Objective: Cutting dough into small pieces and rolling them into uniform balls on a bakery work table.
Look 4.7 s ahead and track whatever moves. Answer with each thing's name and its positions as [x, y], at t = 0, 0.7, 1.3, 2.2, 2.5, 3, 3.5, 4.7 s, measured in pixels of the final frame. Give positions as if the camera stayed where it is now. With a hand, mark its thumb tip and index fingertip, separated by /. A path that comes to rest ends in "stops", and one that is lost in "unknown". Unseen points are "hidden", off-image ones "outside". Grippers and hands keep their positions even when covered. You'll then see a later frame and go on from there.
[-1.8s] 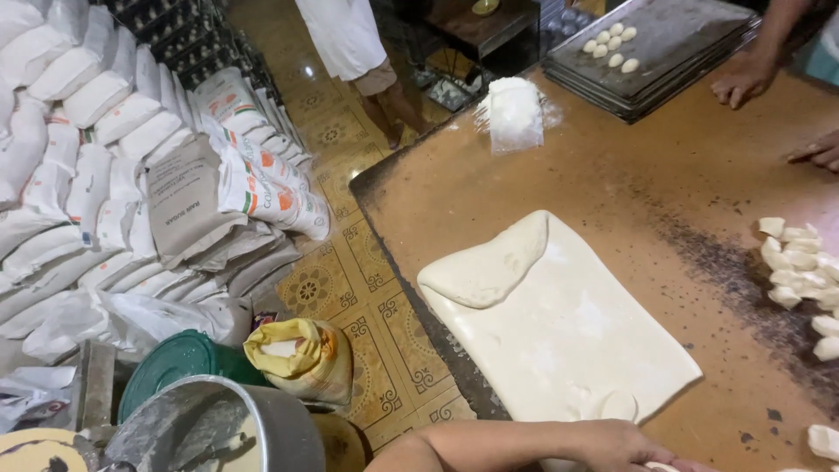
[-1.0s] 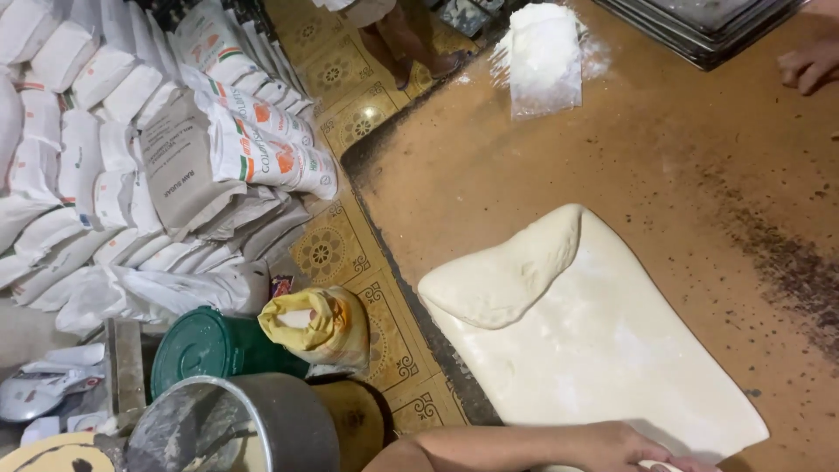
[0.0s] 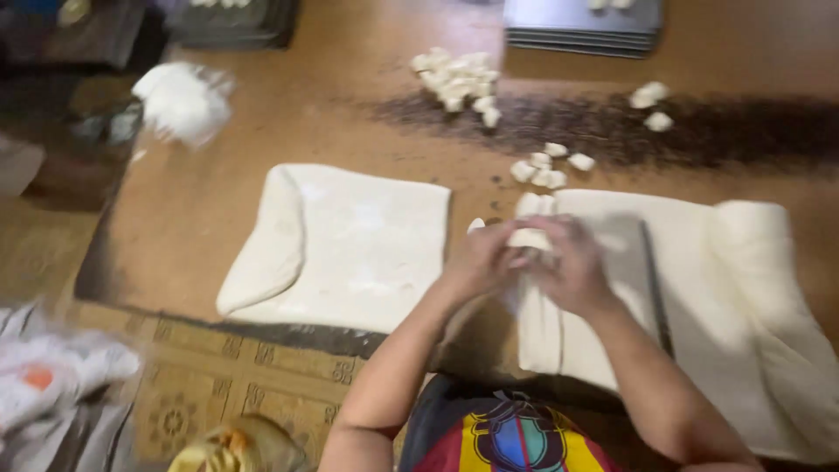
long dough strip: [527, 239] [511, 263] [515, 230] [546, 230] [544, 276] [546, 218] [550, 239] [542, 220]
left hand: [522, 253]/[534, 227] [500, 254]/[528, 199] [525, 237]/[541, 234] [535, 235]/[566, 188] [555, 283]/[574, 279] [544, 232]/[557, 225] [547, 259]/[551, 257] [551, 230]/[556, 224]
right hand: [517, 260]/[528, 224] [498, 253]/[499, 243] [540, 207]/[570, 190] [539, 240]/[545, 220] [565, 224]/[587, 234] [534, 219]/[543, 207] [532, 234]/[540, 232] [533, 221]/[541, 211]

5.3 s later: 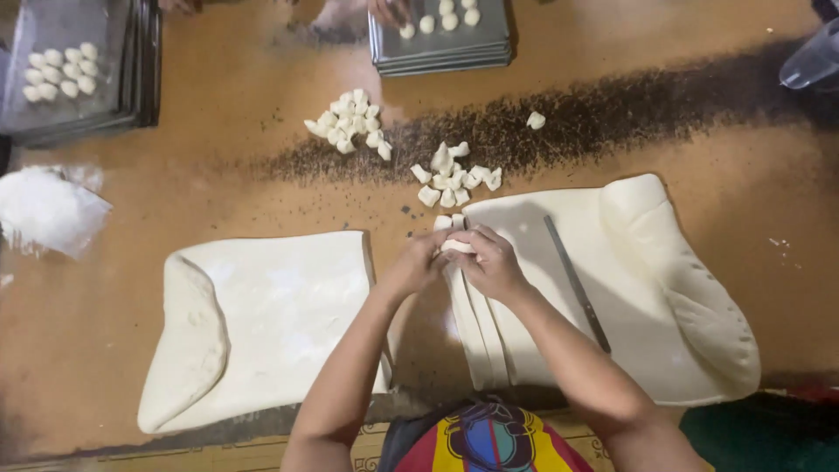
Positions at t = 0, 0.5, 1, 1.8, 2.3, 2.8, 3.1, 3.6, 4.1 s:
long dough strip: [464, 312] [464, 312] [464, 312] [459, 308] [465, 351] [399, 295] [401, 316] [392, 325] [392, 325]
bunch of small dough pieces: [452, 177] [452, 177] [516, 85] [533, 92] stops
left hand: [461, 250]/[467, 230] [435, 210]/[421, 196] [486, 121]/[474, 99] [493, 331]/[457, 312] [424, 378]/[435, 315] [413, 299]/[416, 273] [433, 323]/[428, 307] [424, 317]/[430, 278] [419, 343]/[417, 284]
right hand: [445, 251]/[450, 240] [472, 212]/[485, 186] [518, 126]/[554, 86] [478, 315]/[485, 300] [519, 320]/[518, 317] [386, 303]/[381, 289] [408, 311]/[417, 307] [420, 322]/[416, 316] [407, 332]/[411, 304]

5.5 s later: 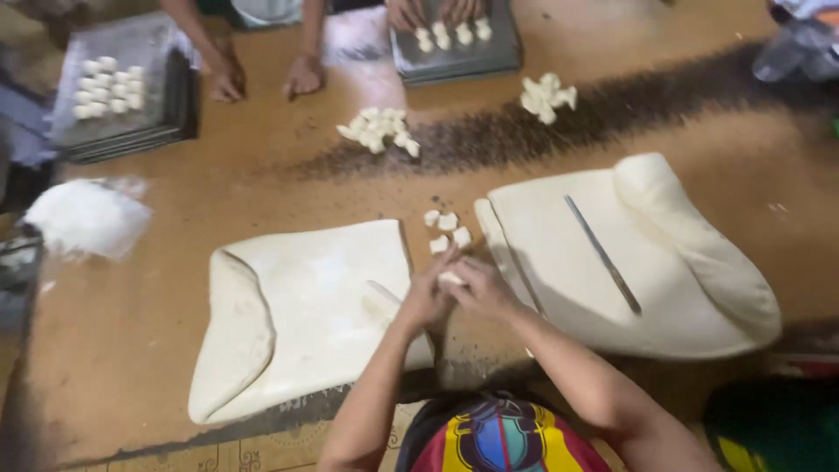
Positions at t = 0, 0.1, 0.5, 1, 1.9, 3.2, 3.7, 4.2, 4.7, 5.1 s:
long dough strip: [413, 304] [414, 309] [413, 303] [414, 300] [404, 286] [444, 284] [434, 264] [449, 270] [437, 266] [459, 271]
left hand: [452, 285]/[456, 239] [453, 284]/[464, 269] [439, 302]/[449, 240] [437, 299]/[431, 261] [410, 294]/[419, 287] [451, 289]/[447, 293] [443, 266]/[444, 246] [457, 292]/[454, 235] [445, 280]/[445, 254] [463, 283]/[451, 298]
right hand: [443, 285]/[442, 276] [439, 281]/[446, 271] [433, 294]/[444, 283] [440, 289]/[441, 252] [398, 276]/[409, 274] [445, 262]/[454, 258] [433, 268]/[431, 262] [442, 281]/[433, 272] [446, 273]/[452, 239] [454, 251]/[465, 256]

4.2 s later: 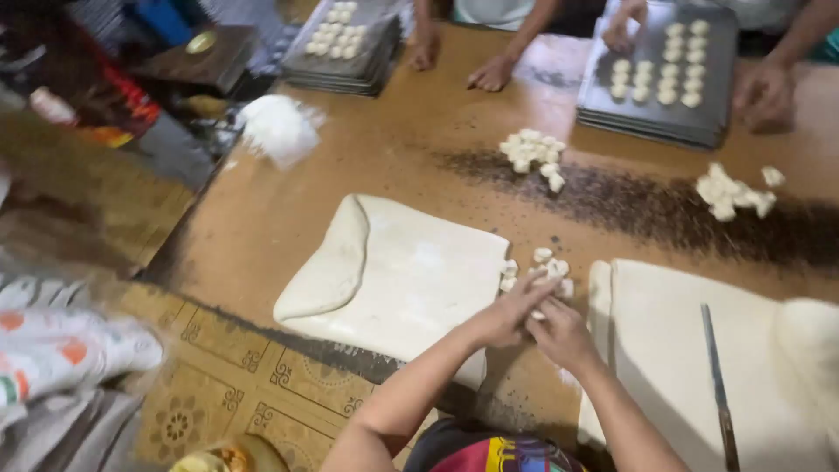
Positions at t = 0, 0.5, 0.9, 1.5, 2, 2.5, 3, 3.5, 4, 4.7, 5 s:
long dough strip: [537, 312] [528, 302] [545, 317] [556, 327] hidden hidden hidden hidden hidden hidden hidden
long dough strip: [598, 334] [598, 334] [598, 334] [598, 334] [598, 334] [598, 334] [606, 362] [651, 391] [521, 299] [518, 342] [516, 333]
bunch of small dough pieces: [540, 271] [540, 271] [540, 271] [540, 271] [544, 277] [713, 150] hidden hidden hidden hidden hidden
left hand: [534, 336]/[560, 281] [529, 319]/[541, 294] [544, 330]/[525, 338] [548, 352]/[542, 351] [531, 276]/[538, 263] [599, 213]/[608, 213] [568, 379]/[563, 354] [572, 351]/[592, 346] [552, 303]/[566, 263] [536, 343]/[562, 297] [556, 334]/[540, 342]
right hand: [525, 318]/[520, 304] [533, 313]/[554, 285] [550, 297]/[559, 307] [545, 318]/[557, 323] [527, 313]/[566, 272] [605, 240]/[621, 208] [586, 308]/[582, 305] [833, 391]/[807, 390] [556, 288]/[551, 280] [552, 333]/[564, 306] [548, 314]/[561, 322]

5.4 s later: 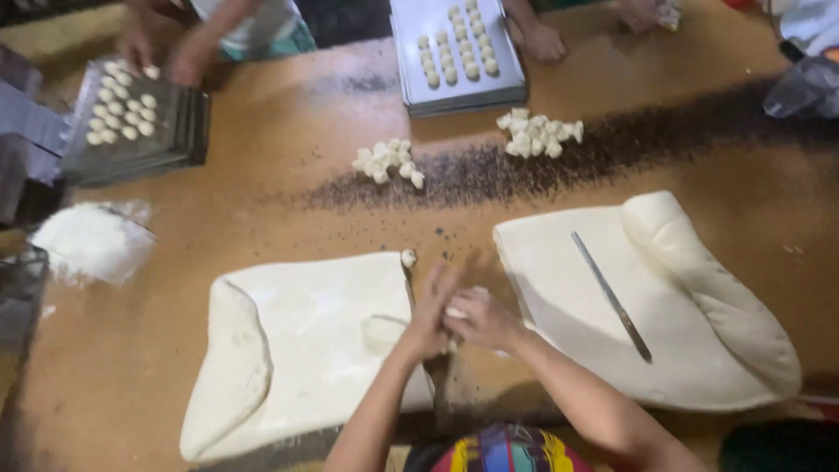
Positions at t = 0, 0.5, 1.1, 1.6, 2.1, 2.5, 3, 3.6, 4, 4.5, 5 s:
long dough strip: [426, 328] [416, 326] [418, 324] [418, 328] [419, 338] [420, 308] [409, 318] [440, 321] [470, 337] [454, 300] [456, 305]
left hand: [466, 322]/[457, 269] [438, 324]/[444, 280] [447, 325]/[444, 277] [469, 321]/[476, 316] [470, 338]/[475, 330] [429, 309]/[435, 285] [420, 326]/[431, 265] [428, 329]/[436, 267] [477, 341]/[473, 344] [458, 312]/[463, 290] [453, 311]/[459, 260]
right hand: [439, 321]/[441, 315] [449, 313]/[455, 279] [448, 310]/[457, 274] [475, 297]/[480, 278] [452, 295]/[469, 291] [432, 305]/[432, 299] [413, 323]/[428, 315] [434, 324]/[433, 302] [462, 291]/[479, 295] [444, 299]/[451, 293] [448, 313]/[446, 302]

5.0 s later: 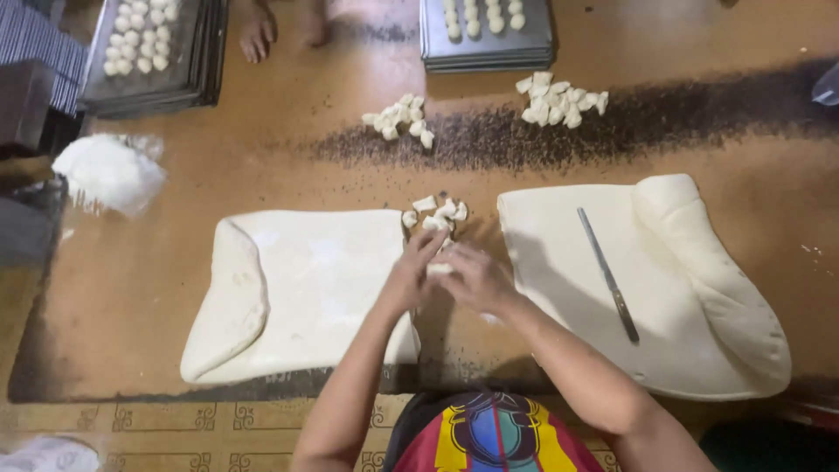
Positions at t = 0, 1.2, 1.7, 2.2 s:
long dough strip: [439, 269] [444, 255] [492, 306] [476, 284]
left hand: [438, 275]/[449, 225] [437, 280]/[448, 233] [515, 305]/[521, 300] [486, 287]/[465, 304]
right hand: [432, 276]/[431, 266] [446, 274]/[452, 239] [481, 275]/[490, 251] [476, 257]/[488, 269]

